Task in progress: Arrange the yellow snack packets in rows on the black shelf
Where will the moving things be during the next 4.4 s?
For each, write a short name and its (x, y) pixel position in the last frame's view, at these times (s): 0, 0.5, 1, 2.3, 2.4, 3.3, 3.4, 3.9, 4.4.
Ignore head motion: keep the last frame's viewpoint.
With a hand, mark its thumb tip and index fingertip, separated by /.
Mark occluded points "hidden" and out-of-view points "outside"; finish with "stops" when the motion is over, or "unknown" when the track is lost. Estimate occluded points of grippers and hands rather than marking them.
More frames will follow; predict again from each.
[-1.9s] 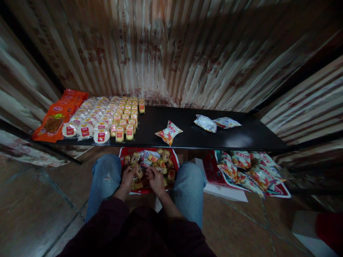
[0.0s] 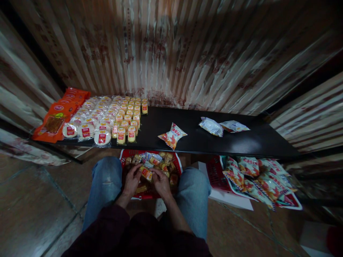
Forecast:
yellow snack packet with red label: (146, 173) (148, 173) (148, 170) (145, 170) (145, 170) (146, 169) (146, 169) (147, 167) (147, 157)
left hand: (141, 170)/(142, 165) (145, 173)/(142, 170) (146, 174)/(144, 175) (142, 174)/(145, 174) (141, 174)/(145, 174) (147, 175)/(144, 169) (147, 176)/(144, 168) (144, 177)/(145, 168) (141, 169)/(143, 161)

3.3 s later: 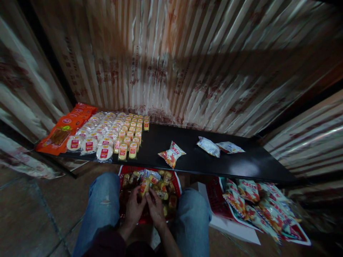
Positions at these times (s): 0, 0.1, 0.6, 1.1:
yellow snack packet with red label: (144, 188) (144, 187) (146, 185) (146, 175)
left hand: (145, 195)/(142, 188) (145, 196)/(143, 187) (143, 197)/(143, 186) (140, 188)/(142, 179)
right hand: (147, 193)/(146, 187) (147, 192)/(146, 187) (148, 190)/(149, 184) (147, 184)/(147, 176)

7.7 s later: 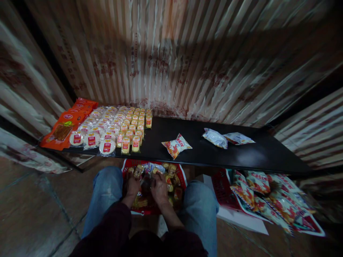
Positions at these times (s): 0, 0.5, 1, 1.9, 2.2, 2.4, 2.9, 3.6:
yellow snack packet with red label: (138, 171) (138, 171) (143, 167) (143, 176) (143, 177) (145, 178) (150, 182) (153, 178)
right hand: (156, 181)/(151, 174) (154, 174)/(150, 168) (147, 169)/(146, 166) (155, 178)/(152, 173) (158, 180)/(154, 174) (156, 180)/(153, 175) (155, 186)/(154, 180) (156, 184)/(156, 178)

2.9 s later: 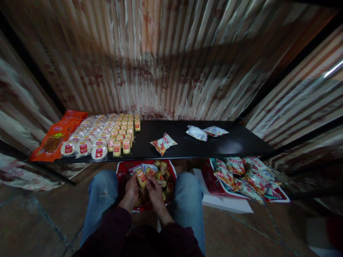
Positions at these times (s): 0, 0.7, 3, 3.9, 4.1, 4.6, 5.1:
yellow snack packet with red label: (141, 178) (144, 175) (142, 179) (141, 174) (142, 173) (139, 157) (141, 146)
left hand: (137, 173)/(139, 173) (143, 177)/(141, 175) (141, 180)/(143, 177) (141, 179)/(140, 173) (141, 179)/(140, 171) (139, 165)/(137, 161) (140, 155)/(138, 149)
right hand: (146, 182)/(145, 176) (147, 180)/(147, 175) (147, 182)/(145, 178) (145, 180)/(145, 173) (145, 178)/(146, 171) (143, 164)/(143, 158) (143, 151)/(144, 147)

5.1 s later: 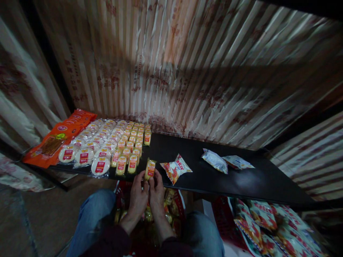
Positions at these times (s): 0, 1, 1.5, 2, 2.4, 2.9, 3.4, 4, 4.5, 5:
yellow snack packet with red label: (150, 169) (152, 150) (151, 144) (151, 142) (150, 143) (148, 143) stops
left hand: (148, 182)/(147, 172) (150, 157)/(150, 153) (150, 152)/(149, 149) (150, 152)/(151, 147) (153, 150)/(154, 146) (151, 151)/(150, 146) (152, 150)/(151, 145) (151, 150)/(151, 143) (151, 151)/(150, 143) (152, 152)/(152, 146)
right hand: (152, 176)/(153, 169) (151, 157)/(154, 151) (151, 151)/(153, 145) (152, 150)/(153, 143) (150, 150)/(152, 143) (150, 149)/(150, 144) (149, 149)/(150, 145) (150, 145)/(151, 140) (151, 143)/(150, 140) (152, 147)/(152, 143)

